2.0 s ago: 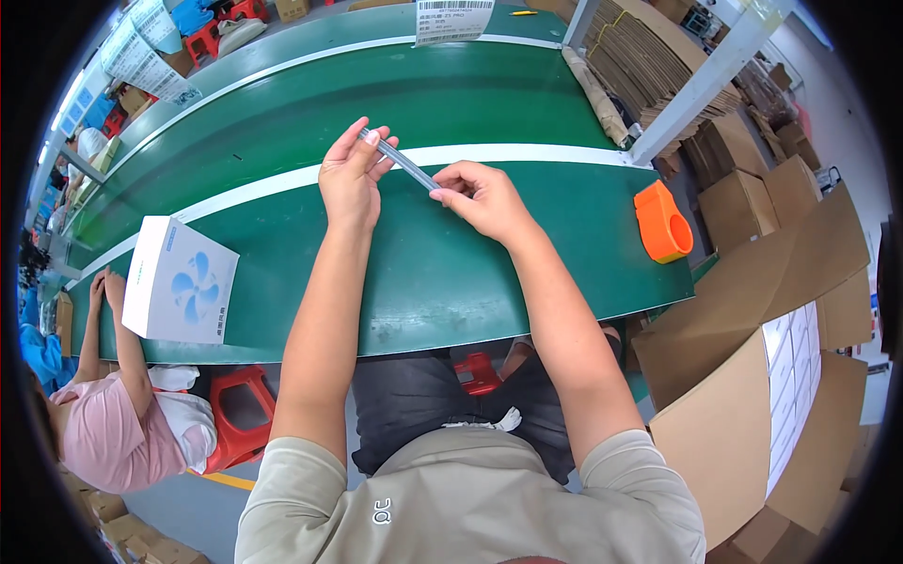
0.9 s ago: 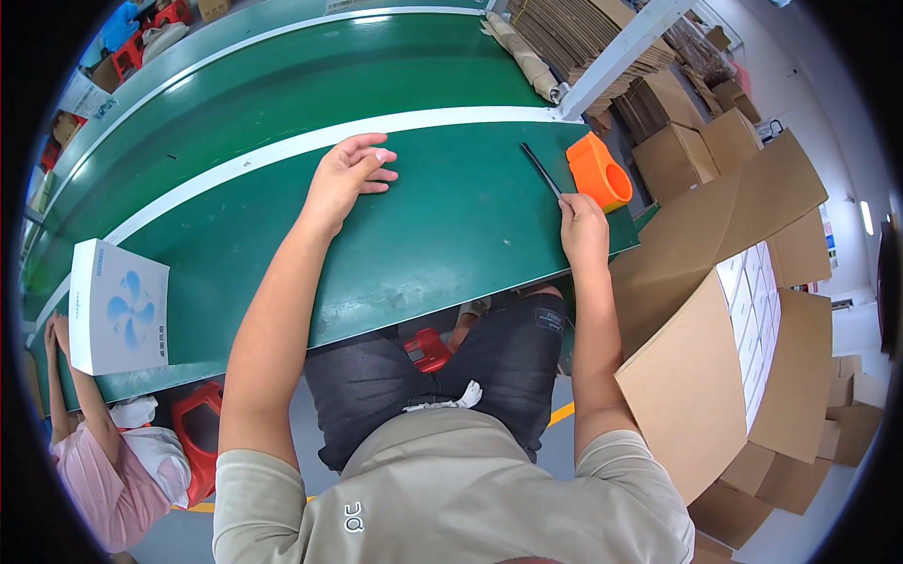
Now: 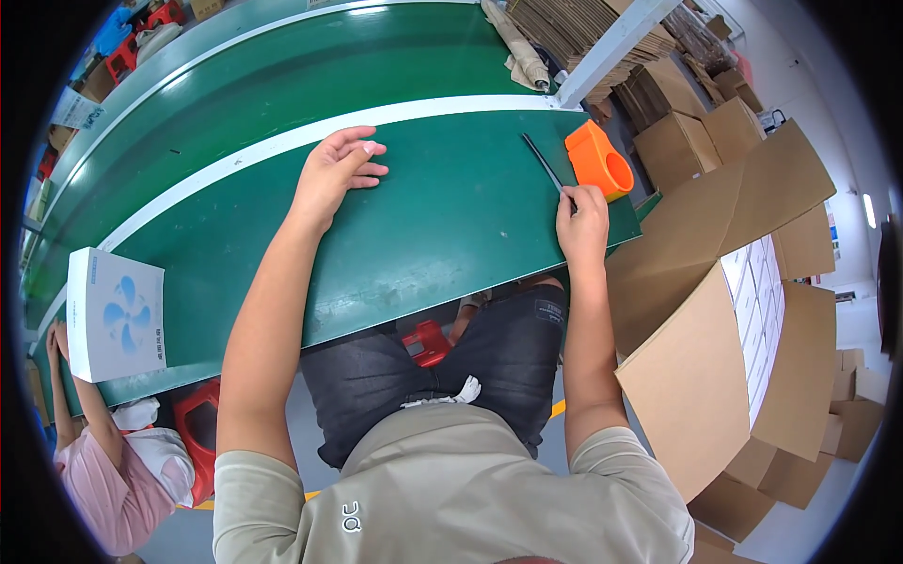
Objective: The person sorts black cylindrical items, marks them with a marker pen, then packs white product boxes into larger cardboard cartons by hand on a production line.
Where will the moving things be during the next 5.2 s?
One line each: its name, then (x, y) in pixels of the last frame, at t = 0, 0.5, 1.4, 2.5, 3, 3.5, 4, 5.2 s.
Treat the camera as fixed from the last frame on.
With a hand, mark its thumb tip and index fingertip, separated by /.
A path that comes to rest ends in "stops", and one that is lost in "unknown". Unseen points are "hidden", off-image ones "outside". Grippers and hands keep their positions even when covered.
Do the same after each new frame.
bundle of thin black sticks: (547, 168) (549, 166) (552, 170) (546, 166) (530, 164) (537, 220) (538, 237) (547, 243)
white desk fan box: (116, 314) (116, 314) (116, 314) (108, 315) (227, 186) (239, 186) stops
right hand: (567, 195)/(569, 191) (568, 195)/(570, 191) (566, 198)/(569, 196) (562, 193)/(566, 179) (555, 191)/(553, 175) (554, 223)/(547, 208) (554, 243)/(552, 231) (533, 249)/(540, 234)

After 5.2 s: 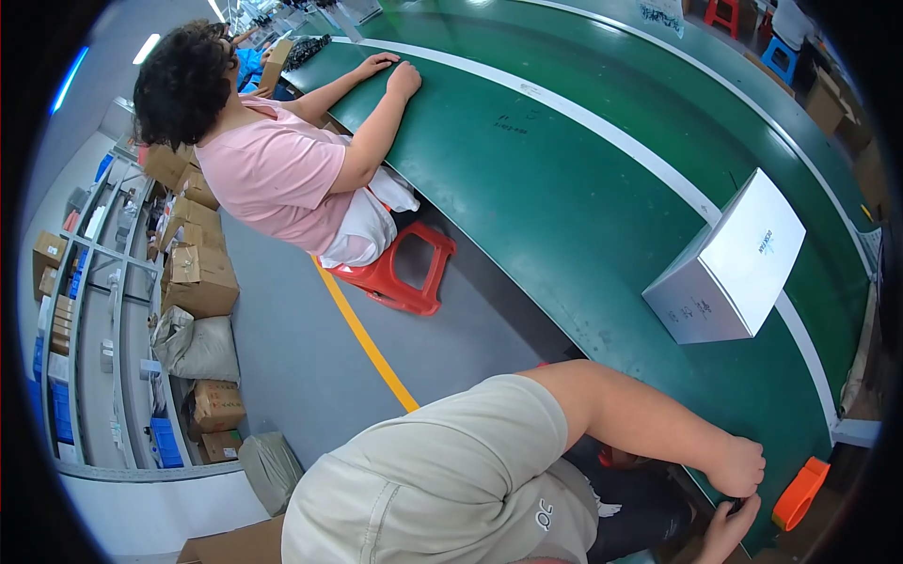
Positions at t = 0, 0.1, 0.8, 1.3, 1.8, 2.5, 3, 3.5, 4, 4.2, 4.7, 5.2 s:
bundle of thin black sticks: (739, 499) (744, 498) (797, 438) (799, 436) (800, 439) (795, 433) (797, 430) (794, 431) (794, 430) stops
left hand: (736, 492)/(738, 483) (739, 487)/(740, 479) (789, 440)/(795, 432) (787, 442)/(787, 440) (784, 446)/(785, 439) (789, 436)/(787, 440) (788, 433)/(786, 437) (790, 432)/(787, 438) (788, 431)/(783, 436) (788, 431)/(783, 435) (790, 431)/(789, 433) (785, 425)/(785, 427)
right hand: (734, 494)/(745, 491) (741, 497)/(754, 485) (786, 447)/(785, 435) (785, 448)/(783, 436) (790, 448)/(785, 442) (786, 440)/(782, 428) (784, 440)/(780, 428) (783, 439)/(782, 423) (785, 440)/(783, 428) (783, 439)/(781, 426) (787, 440)/(788, 427) (780, 437)/(780, 423)

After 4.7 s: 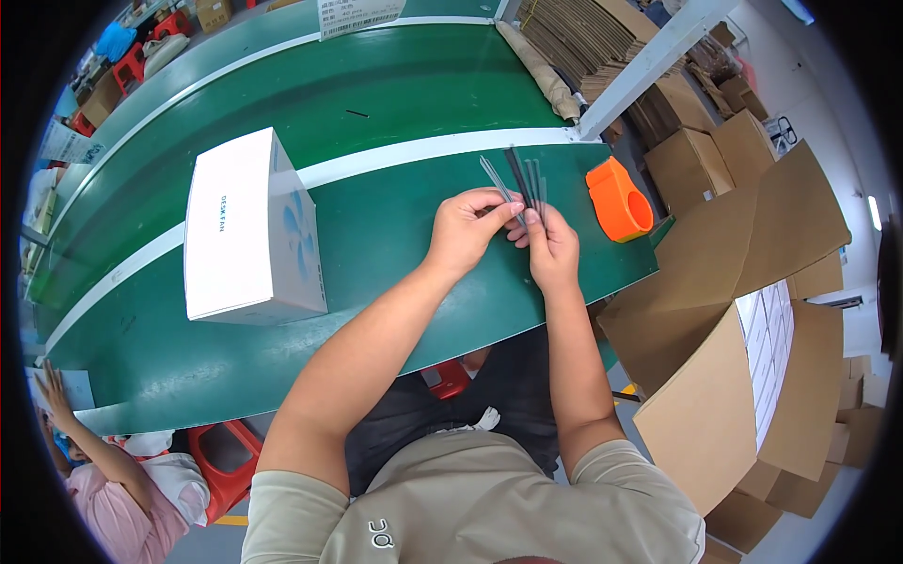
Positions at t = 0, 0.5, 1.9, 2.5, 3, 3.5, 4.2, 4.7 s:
right hand: (530, 209)/(519, 201) (519, 217)/(506, 210) (520, 216)/(504, 208) (522, 224)/(506, 206) (523, 223)/(506, 199) (525, 229)/(509, 201) (566, 207)/(560, 188) (527, 212)/(519, 204)

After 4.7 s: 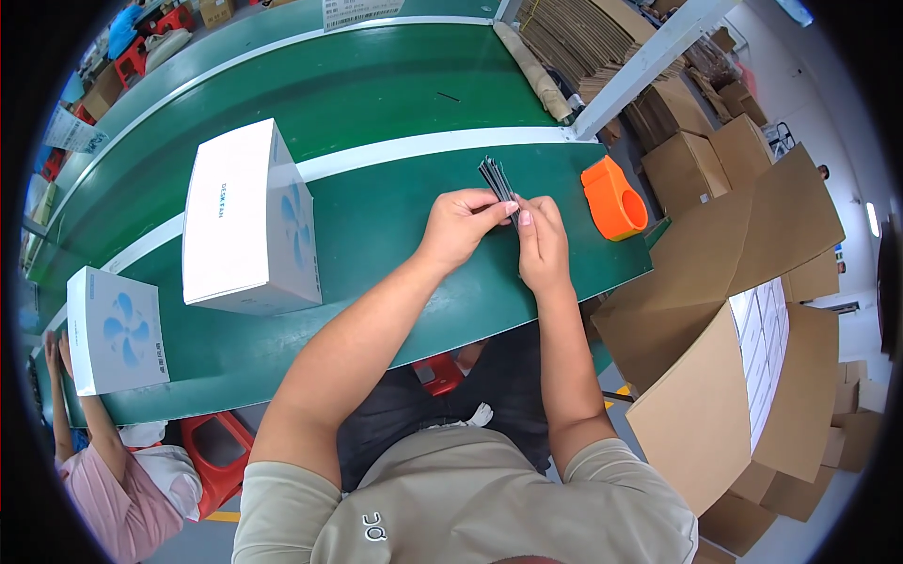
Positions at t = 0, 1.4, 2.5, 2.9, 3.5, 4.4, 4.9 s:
bundle of thin black sticks: (506, 200) (501, 251) (531, 264) (497, 248) (480, 254) (583, 281) (601, 262)
left hand: (509, 209)/(514, 207) (510, 234)/(533, 220) (540, 251)/(559, 229) (479, 218)/(483, 187) (462, 191)/(469, 179) (488, 231)/(490, 215) (487, 262)/(490, 253)
right hand: (525, 212)/(517, 204) (487, 259)/(475, 253) (523, 270)/(514, 257) (523, 295)/(524, 269) (502, 308)/(504, 281) (605, 328)/(603, 310) (619, 320)/(622, 302)

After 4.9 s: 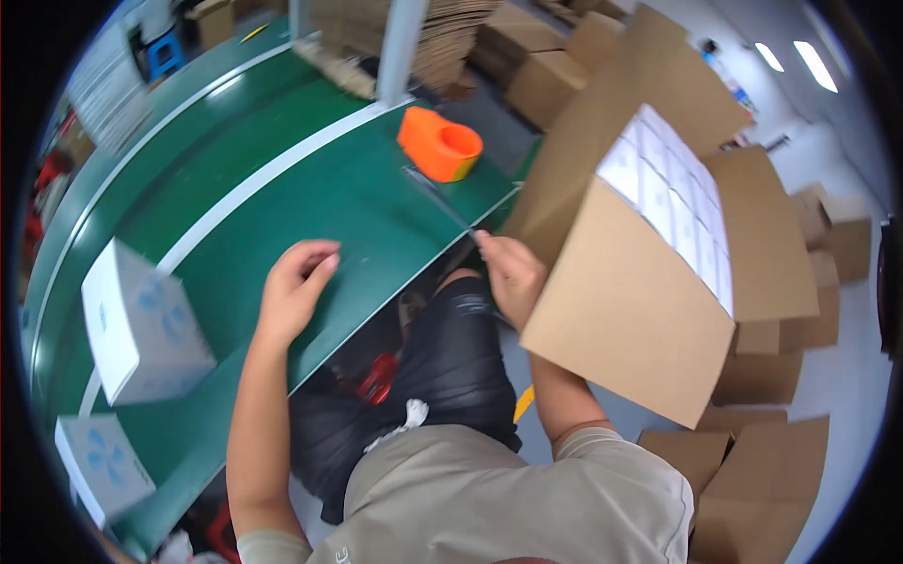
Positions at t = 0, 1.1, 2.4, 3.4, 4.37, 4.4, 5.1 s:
bundle of thin black sticks: (443, 204) (342, 270) (385, 268) (448, 229) (452, 201) (444, 200) (452, 191)
left hand: (332, 260)/(334, 250) (346, 262)/(364, 264) (367, 270)/(380, 275) (352, 268)/(360, 270) (355, 275)/(362, 275) (359, 274)/(366, 273) unknown
right hand: (493, 251)/(483, 233) (400, 309)/(384, 288) (431, 284)/(426, 282) (482, 262)/(485, 269) (479, 248)/(470, 242) (482, 247)/(473, 243) (481, 217)/(482, 224)

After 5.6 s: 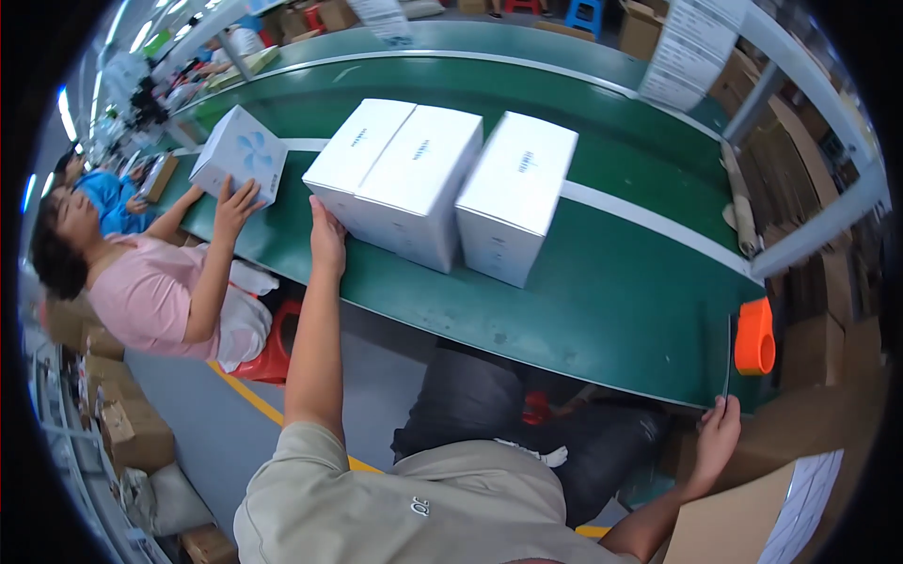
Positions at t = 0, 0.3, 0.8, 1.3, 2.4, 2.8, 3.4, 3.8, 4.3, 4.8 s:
bundle of thin black sticks: (728, 360) (716, 393) (734, 379) (725, 358) (685, 403) (687, 377) (689, 366) (687, 364) (684, 369) (674, 379)
white desk fan box: (514, 195) (521, 193) (552, 198) stops
white desk fan box: (420, 183) (435, 183) (473, 193) stops
white desk fan box: (356, 166) (365, 161) (406, 172) stops
white desk fan box: (240, 158) (240, 158) (240, 158) (340, 151) hidden hidden hidden hidden hidden hidden
left hand: (305, 199)/(325, 188) (323, 210)/(349, 208) (255, 168)/(211, 154) (320, 183)/(274, 163) (675, 392)/(687, 386) (675, 359)/(683, 351) (672, 344)/(682, 336) (674, 335)/(682, 333) (676, 346)/(683, 344) (678, 353)/(683, 352)
right hand: (722, 401)/(715, 405) (715, 432)/(709, 429) (721, 418)/(724, 413) (719, 398)/(719, 396) (684, 424)/(687, 423) (690, 409)/(695, 407) (694, 405)/(700, 397) (690, 398)/(696, 400) (682, 397)/(688, 401) (660, 404)/(657, 411)

